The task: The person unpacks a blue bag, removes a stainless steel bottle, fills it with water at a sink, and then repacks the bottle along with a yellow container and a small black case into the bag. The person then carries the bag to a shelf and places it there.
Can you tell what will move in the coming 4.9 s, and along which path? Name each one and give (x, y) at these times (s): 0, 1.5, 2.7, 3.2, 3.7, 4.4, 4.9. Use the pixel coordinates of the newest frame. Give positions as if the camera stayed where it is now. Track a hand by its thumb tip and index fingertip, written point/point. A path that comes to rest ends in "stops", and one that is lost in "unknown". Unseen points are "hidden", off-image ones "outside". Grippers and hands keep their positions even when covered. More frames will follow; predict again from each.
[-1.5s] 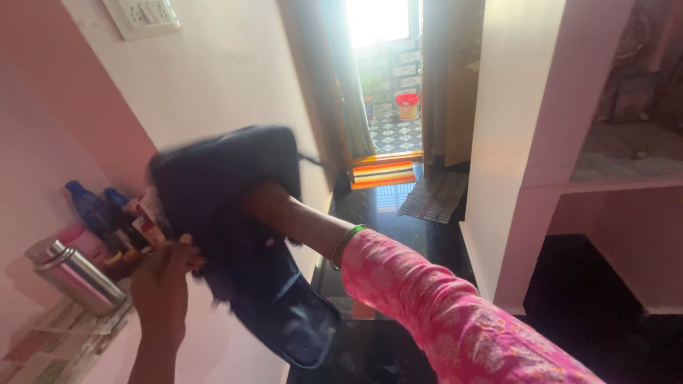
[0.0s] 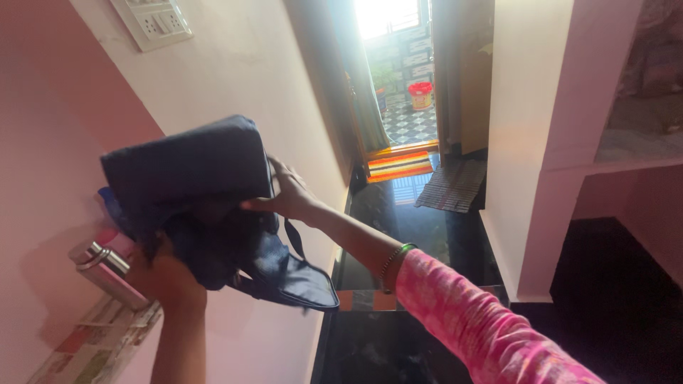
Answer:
navy blue lunch bag: (203, 203) (212, 221) (172, 285) (18, 310) outside outside outside
left hand: (166, 231)/(156, 217) (149, 261)/(133, 265) (103, 326)/outside outside outside outside outside
right hand: (246, 211)/(268, 153) (260, 200)/(269, 172) (109, 214)/(103, 201) outside (6, 252)/(18, 236) (49, 302)/(41, 258) (78, 279)/(76, 227)

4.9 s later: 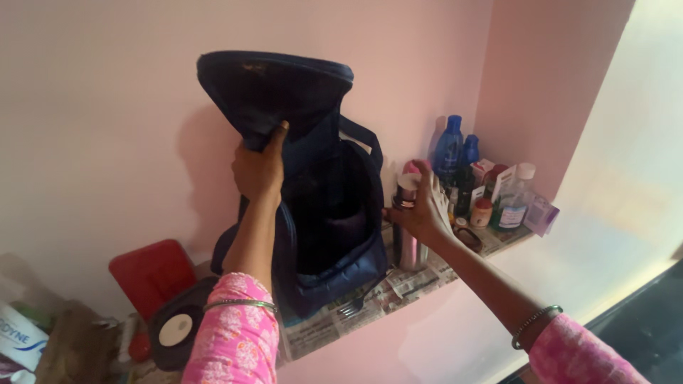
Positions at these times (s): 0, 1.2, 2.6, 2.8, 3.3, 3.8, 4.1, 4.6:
navy blue lunch bag: (320, 219) (317, 222) (323, 225) stops
stainless steel bottle: (410, 224) (345, 148) (334, 209) stops
metal fork: (357, 303) (357, 303) hidden (363, 296) (342, 167) (318, 176) (322, 189) (325, 163)
left hand: (287, 123)/(265, 138) (280, 130)/(261, 140) (272, 159)/(259, 155) (273, 156)/(257, 154) (279, 145)/(263, 153) (281, 140)/(264, 152) (282, 141)/(265, 155) (277, 152)/(255, 161)
right hand: (385, 212)/(418, 159) (327, 149)/(354, 79) (375, 296)/(376, 299) (372, 294)/(367, 295) (344, 163)/(340, 175) (322, 183)/(318, 168) (316, 172)/(308, 159) (328, 172)/(325, 154)

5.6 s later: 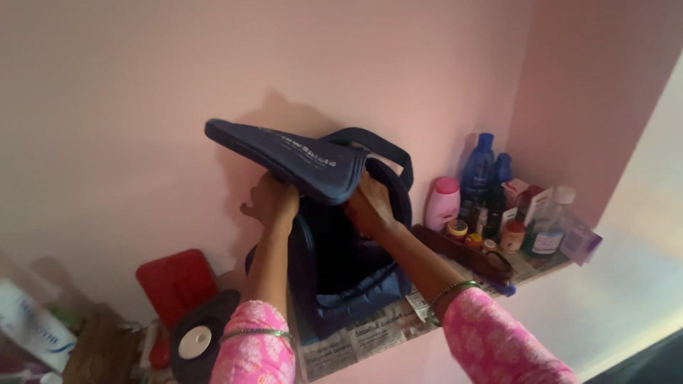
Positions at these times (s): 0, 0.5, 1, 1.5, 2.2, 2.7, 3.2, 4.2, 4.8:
navy blue lunch bag: (341, 245) (341, 235) (319, 235) (318, 236) (322, 233) (325, 231) (324, 231) (322, 238) (314, 237)
black container with white valve: (198, 339) (198, 339) (198, 339) (198, 339) (198, 339) (202, 351) (206, 361) (334, 236) (282, 237)
left hand: (291, 181)/(281, 173) (305, 206)/(272, 164) (257, 196)/(252, 138) (275, 200)/(274, 125) (279, 189)/(278, 108) (281, 183)/(283, 113) (281, 180)/(281, 111) (271, 218)/(279, 111) (256, 209)/(280, 112)
right hand: (345, 192)/(342, 171) (351, 155)/(348, 112) (345, 144)/(352, 69) (335, 141)/(330, 59) (266, 240)/(262, 224) outside/(219, 352) (264, 367)/(245, 359) (378, 250)/(358, 250) (323, 256)/(308, 240)

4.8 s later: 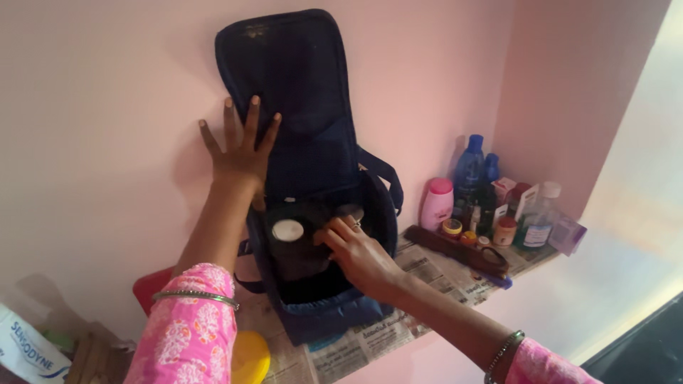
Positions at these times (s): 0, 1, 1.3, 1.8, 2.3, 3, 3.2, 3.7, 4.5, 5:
black container with white valve: (297, 238) (307, 292) (306, 296) (301, 296) (305, 289) stops
round yellow container: (249, 358) (249, 358) (249, 358) (249, 358) (246, 342) (283, 309) (305, 276) (316, 254) (252, 367) (255, 367)
right hand: (331, 257)/(316, 242) (336, 305)/(301, 292) (335, 323)/(303, 295) (326, 307)/(300, 297) (256, 368)/(238, 358) (313, 330)/(297, 310) (342, 278)/(315, 270) (354, 249)/(325, 253) outside/(252, 366) outside/(254, 366)

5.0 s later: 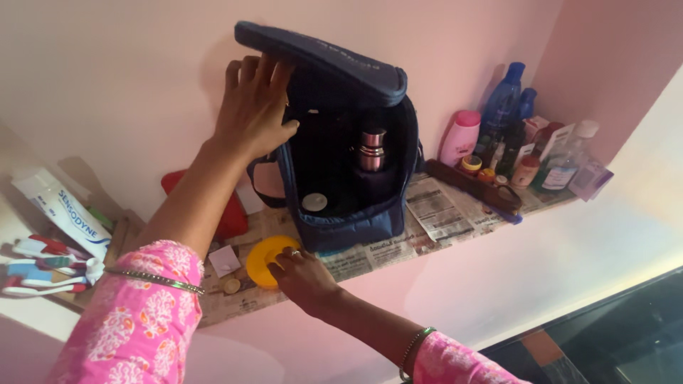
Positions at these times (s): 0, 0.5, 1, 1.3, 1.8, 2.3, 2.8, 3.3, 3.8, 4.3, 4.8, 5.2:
navy blue lunch bag: (347, 160) (346, 155) (347, 159) (344, 157) (347, 174) (352, 185) (349, 183) (352, 183) (352, 183) (352, 183) (357, 187) (346, 178)
round yellow container: (272, 261) (303, 237) (335, 181) (320, 190) hidden hidden hidden hidden hidden hidden hidden hidden
left hand: (294, 122)/(291, 54) (299, 120)/(304, 31) (282, 133)/(305, 39) (274, 133)/(304, 50) (264, 116)/(261, 99) (284, 120)/(285, 101) (273, 125)/(258, 102) (277, 119)/(287, 107) (285, 127)/(294, 117) (285, 120)/(301, 117) (295, 117)/(308, 120) (279, 122)/(292, 123)
right hand: (283, 286)/(271, 263) (347, 246)/(336, 231) (343, 194)/(349, 179) (342, 205)/(326, 187) (332, 268)/(320, 255) (294, 139)/(279, 125) (296, 120)/(279, 111) (300, 118)/(296, 115) (303, 114)/(300, 110) (293, 104)/(291, 100) (324, 108)/(321, 110) (313, 163)/(313, 162)

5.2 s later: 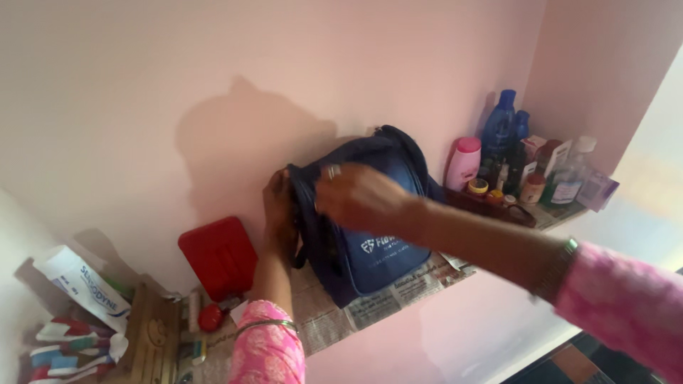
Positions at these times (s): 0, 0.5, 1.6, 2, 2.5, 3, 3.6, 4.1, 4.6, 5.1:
left hand: (289, 171)/(301, 170) (314, 184)/(286, 177) (302, 173)/(289, 169) (339, 217)/(296, 203) (315, 208)/(304, 209) (311, 201)/(302, 214) (375, 144)/(356, 129) (386, 142)/(372, 154) (369, 150)/(374, 132) (375, 143)/(382, 127)
right hand: (332, 209)/(333, 208) (339, 236)/(336, 229) (355, 273)/(343, 264) (337, 283)/(336, 271) (344, 279)/(345, 278) (350, 273)/(349, 275) (398, 127)/(384, 118) (382, 133)/(376, 122) (388, 133)/(383, 130) (397, 140)/(392, 138)

